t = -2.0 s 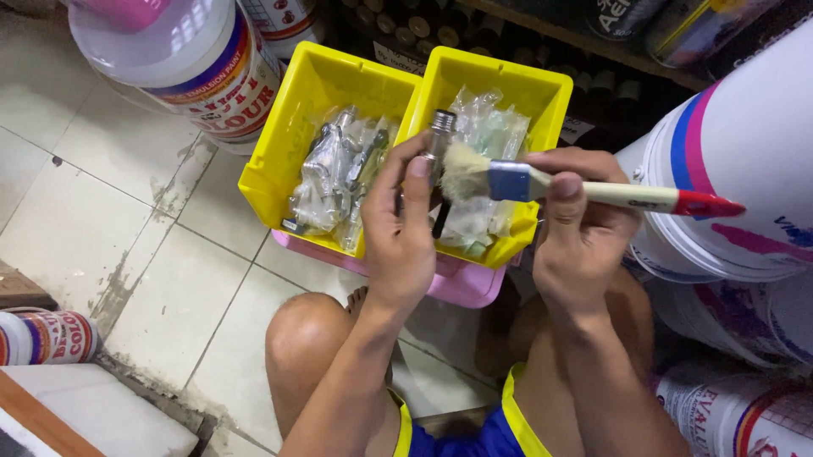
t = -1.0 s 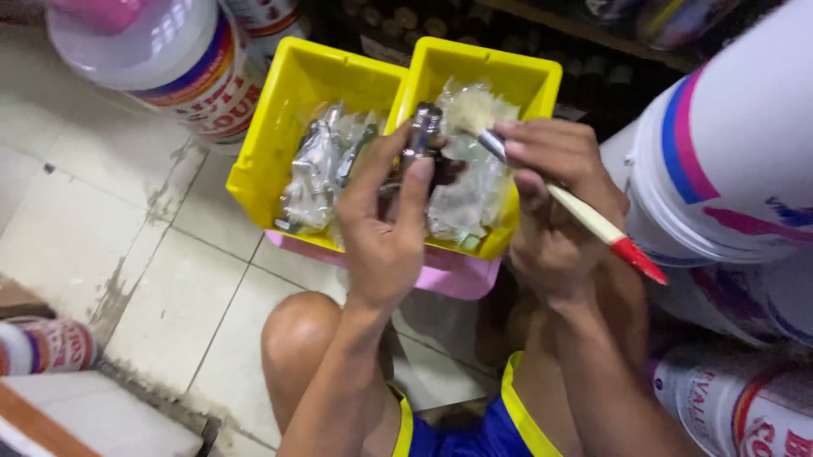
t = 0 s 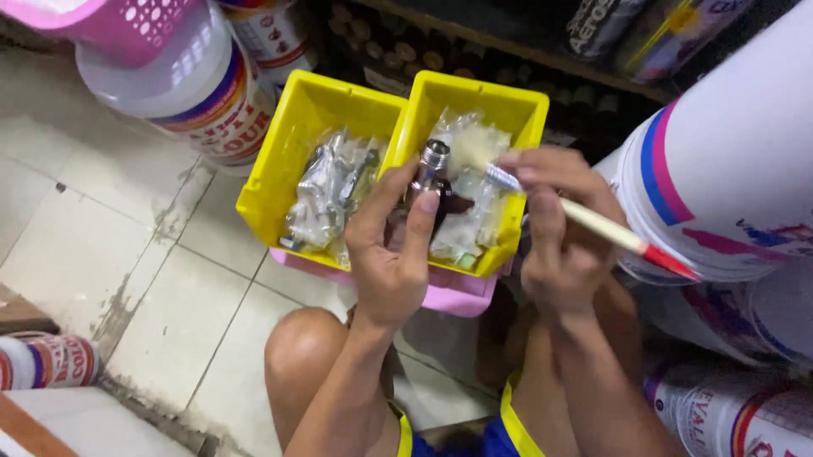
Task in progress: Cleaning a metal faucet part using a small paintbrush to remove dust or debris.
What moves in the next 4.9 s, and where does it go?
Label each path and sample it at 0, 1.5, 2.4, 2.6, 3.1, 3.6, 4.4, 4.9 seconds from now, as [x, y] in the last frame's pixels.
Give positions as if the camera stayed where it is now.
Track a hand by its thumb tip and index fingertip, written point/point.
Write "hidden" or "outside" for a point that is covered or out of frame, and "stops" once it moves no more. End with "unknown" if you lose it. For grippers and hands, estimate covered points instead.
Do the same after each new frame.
paintbrush with cream and red handle: [563, 207] [555, 227] [552, 222] [563, 213] [536, 217] [540, 199] [568, 228] [543, 213]
left hand: [427, 198]/[422, 162] [429, 199]/[425, 154] [437, 193]/[429, 154] [437, 193]/[434, 155] [425, 191]/[421, 155] [429, 196]/[424, 162] [420, 197]/[415, 155] [412, 192]/[407, 148]
right hand: [540, 187]/[523, 177] [529, 211]/[518, 203] [520, 204]/[507, 195] [531, 192]/[519, 186] [506, 198]/[497, 191] [513, 188]/[501, 168] [537, 213]/[525, 189] [497, 197]/[488, 196]

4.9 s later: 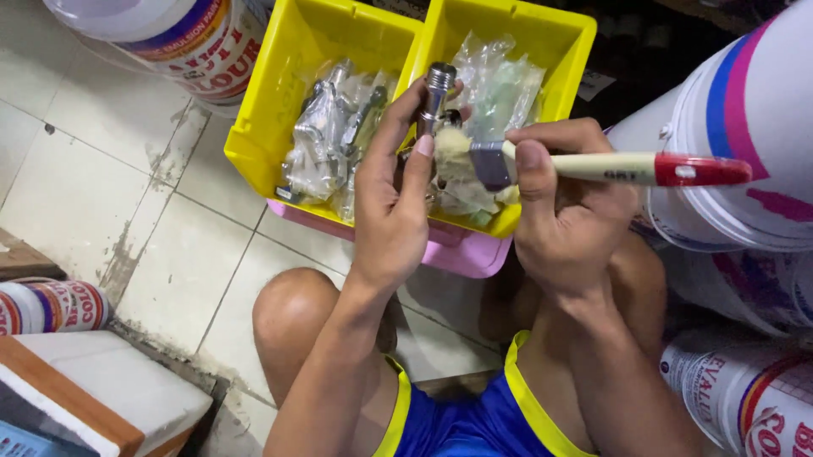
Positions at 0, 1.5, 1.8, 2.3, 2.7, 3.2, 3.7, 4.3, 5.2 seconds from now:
chrome faucet with black lever handle: [429, 122] [453, 125] [426, 111] [435, 112] [460, 131] [438, 121] [455, 126] [416, 115] [393, 136]
paintbrush with cream and red handle: [584, 166] [627, 142] [585, 141] [594, 132] [633, 132] [602, 137] [621, 131] [582, 147] [569, 163]
left hand: [426, 139]/[421, 83] [450, 145]/[440, 79] [425, 132]/[414, 67] [430, 133]/[424, 72] [455, 151]/[449, 91] [434, 142]/[435, 82] [451, 148]/[441, 88] [422, 130]/[413, 86] [326, 124]/[388, 81]
right hand: [529, 145]/[517, 145] [624, 124]/[595, 102] [558, 123]/[536, 127] [581, 110]/[549, 123] [631, 115]/[592, 105] [589, 122]/[553, 117] [619, 114]/[586, 102] [549, 128]/[526, 120] [521, 149]/[501, 143]

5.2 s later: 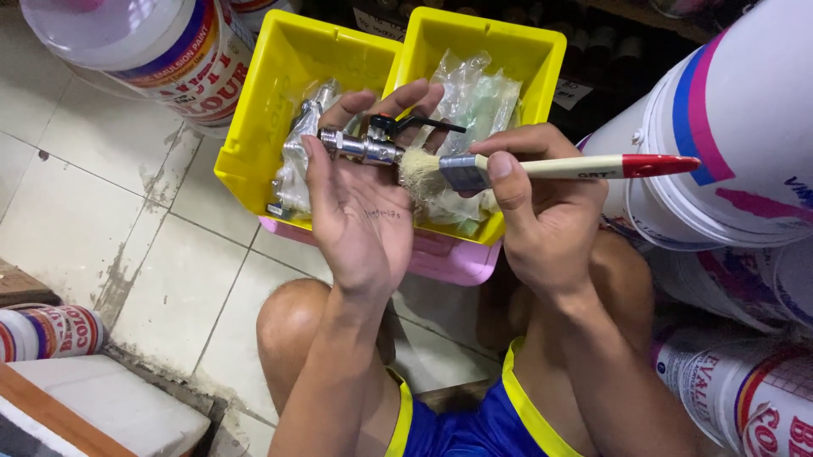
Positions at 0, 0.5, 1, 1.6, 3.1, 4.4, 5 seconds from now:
chrome faucet with black lever handle: [373, 149] [407, 153] [381, 152] [374, 152] [373, 154] [368, 139] [386, 128]
paintbrush with cream and red handle: [544, 169] [558, 177] [530, 192] [494, 206] [514, 170] [546, 189] [573, 166]
left hand: [309, 140]/[367, 97] [399, 158]/[451, 122] [335, 153]/[383, 99] [325, 154]/[374, 99] [310, 157]/[360, 95] [360, 145]/[353, 113] [388, 132]/[375, 118]
right hand: [497, 157]/[480, 152] [511, 164]/[498, 154] [489, 179]/[474, 165] [457, 193]/[446, 174] [477, 153]/[459, 150] [491, 175]/[474, 178] [535, 151]/[513, 161]

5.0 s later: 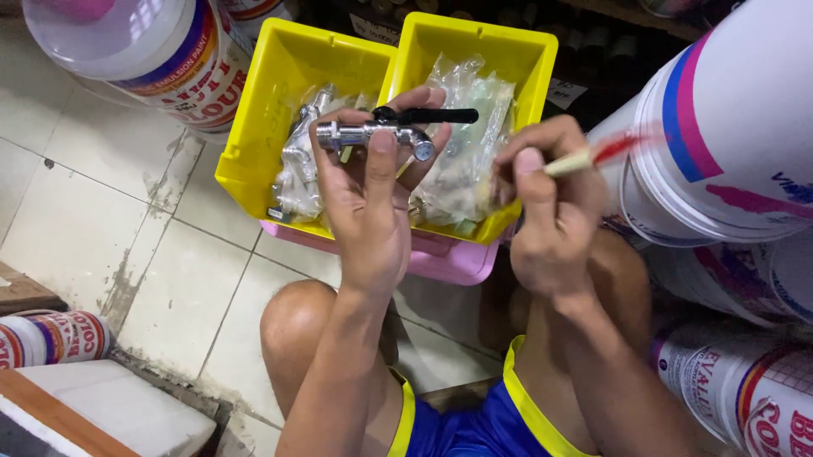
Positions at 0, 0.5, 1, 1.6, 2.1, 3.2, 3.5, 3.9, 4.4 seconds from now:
chrome faucet with black lever handle: [379, 133] [414, 146] [427, 150] [423, 156] [433, 145] [408, 157] [417, 154] [431, 151] [429, 140]
paintbrush with cream and red handle: [561, 166] [534, 191] [548, 189] [539, 189] [556, 178] [554, 205] [564, 201] stops
left hand: [381, 137]/[368, 124] [426, 154]/[403, 134] [443, 159]/[418, 140] [435, 164]/[412, 143] [454, 174]/[438, 122] [419, 164]/[417, 139] [424, 161]/[427, 143] [430, 154]/[436, 145] [439, 153]/[427, 121]
right hand: [524, 153]/[503, 163] [462, 176]/[445, 146] [473, 178]/[461, 168] [467, 183]/[462, 175] [482, 167]/[472, 157] [519, 157]/[489, 157] [518, 156]/[498, 149] [521, 160]/[494, 153] [535, 155]/[505, 144]

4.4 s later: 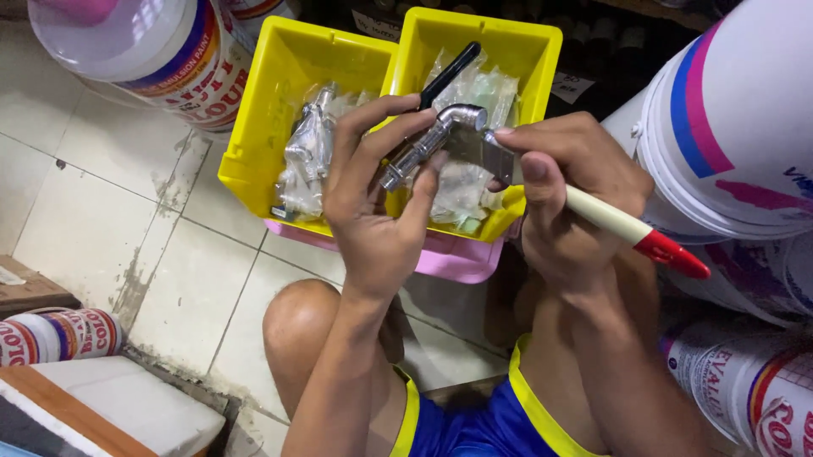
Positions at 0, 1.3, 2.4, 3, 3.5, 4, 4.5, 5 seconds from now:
chrome faucet with black lever handle: [429, 137] [416, 141] stops
paintbrush with cream and red handle: [567, 197] [526, 200] [509, 191] [520, 187] stops
left hand: [440, 150]/[427, 118] [431, 153]/[405, 108] [420, 147]/[409, 94] [418, 150]/[416, 104] [419, 152]/[418, 106] stops
right hand: [537, 152]/[507, 140] [508, 179]/[489, 148] [483, 166]/[465, 136] [497, 163]/[477, 136] stops

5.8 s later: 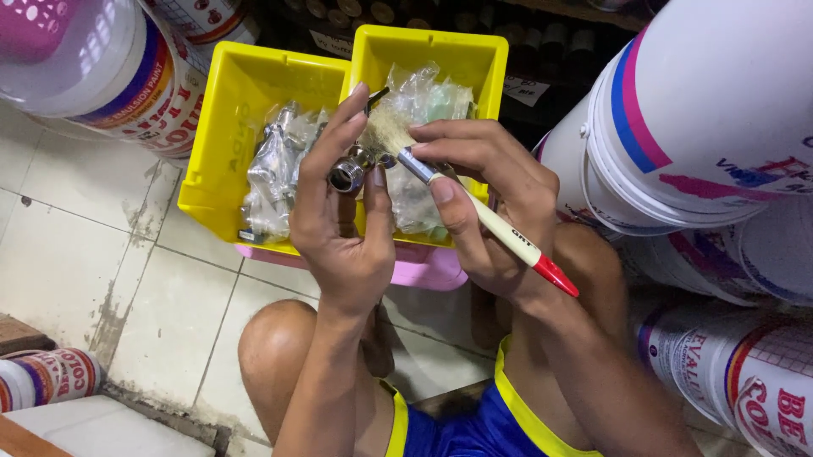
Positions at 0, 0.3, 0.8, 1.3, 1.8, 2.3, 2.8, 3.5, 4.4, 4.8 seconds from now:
chrome faucet with black lever handle: [358, 157] [355, 155] [349, 151] [353, 140] [354, 148] [367, 146] [369, 148] [354, 158] stops
left hand: [372, 168]/[360, 119] [378, 166]/[349, 124] [366, 159]/[343, 146] [326, 170]/[342, 115] [339, 171]/[359, 131] [354, 174]/[371, 123] [359, 180]/[375, 106] [355, 194]/[373, 129] [355, 193]/[375, 135] [355, 194]/[376, 135]

